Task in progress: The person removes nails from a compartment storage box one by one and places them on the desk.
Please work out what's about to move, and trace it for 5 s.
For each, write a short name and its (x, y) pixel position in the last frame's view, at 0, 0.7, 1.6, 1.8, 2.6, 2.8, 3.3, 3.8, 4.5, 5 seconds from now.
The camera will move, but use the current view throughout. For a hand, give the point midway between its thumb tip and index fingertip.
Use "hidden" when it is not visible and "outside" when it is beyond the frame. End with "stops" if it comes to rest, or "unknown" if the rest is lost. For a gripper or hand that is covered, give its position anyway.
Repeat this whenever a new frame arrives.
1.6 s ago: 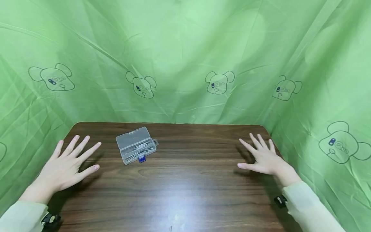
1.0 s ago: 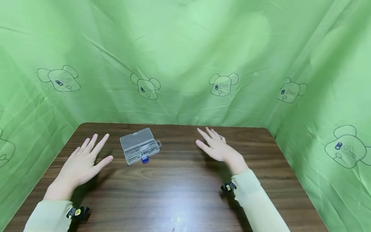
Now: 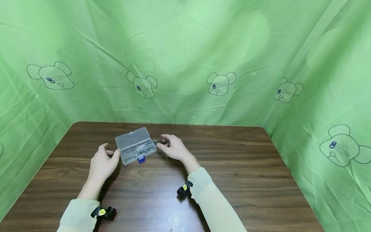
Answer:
clear plastic storage box with blue latch: (136, 146) (143, 146) (170, 146) (176, 147) (179, 148) (176, 149) stops
left hand: (109, 147) (123, 152) (151, 148) (158, 149) (164, 154) (162, 154) stops
right hand: (158, 140) (158, 144) (183, 150) (189, 151) (192, 156) (191, 156) (189, 157) (189, 157) (191, 151) (183, 142)

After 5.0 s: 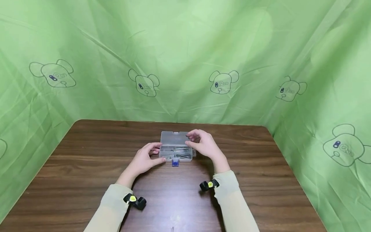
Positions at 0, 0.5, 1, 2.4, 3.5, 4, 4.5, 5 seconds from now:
thin steel nail: hidden hidden hidden (175, 147) (183, 139) (192, 135) (203, 136) (200, 142)
right hand: (185, 140) (178, 146) (177, 150) (175, 148) (182, 140) (190, 136) (202, 137) (199, 143)

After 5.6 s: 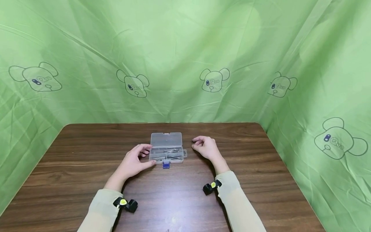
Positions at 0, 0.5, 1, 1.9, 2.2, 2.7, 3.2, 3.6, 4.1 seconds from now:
right hand: (191, 145) (192, 145) (191, 145) (192, 142) (186, 140) (171, 143) (169, 146) (168, 150) (168, 152)

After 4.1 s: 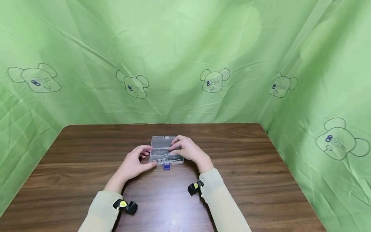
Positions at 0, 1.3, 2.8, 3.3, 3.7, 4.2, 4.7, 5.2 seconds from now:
thin steel nail: hidden hidden (170, 148) (176, 142) (184, 139) (193, 136) (199, 141) (199, 142)
right hand: (168, 153) (168, 155) (169, 150) (175, 143) (183, 140) (194, 138) (199, 143) (199, 144)

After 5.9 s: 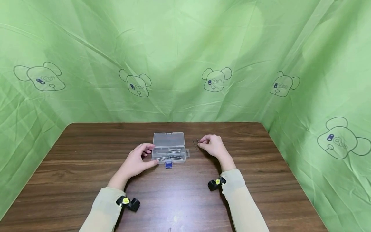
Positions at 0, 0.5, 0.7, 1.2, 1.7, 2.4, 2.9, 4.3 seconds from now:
right hand: (199, 145) (198, 145) (198, 145) (198, 143) (198, 144) (196, 143) (188, 143) (170, 149)

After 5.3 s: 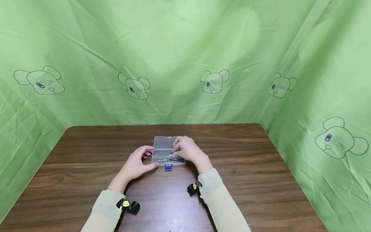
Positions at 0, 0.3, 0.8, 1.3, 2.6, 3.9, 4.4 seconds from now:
thin steel nail: hidden hidden hidden (171, 153) (174, 145) (191, 137) (202, 136)
right hand: (170, 156) (170, 157) (169, 157) (171, 156) (172, 147) (189, 138) (201, 137)

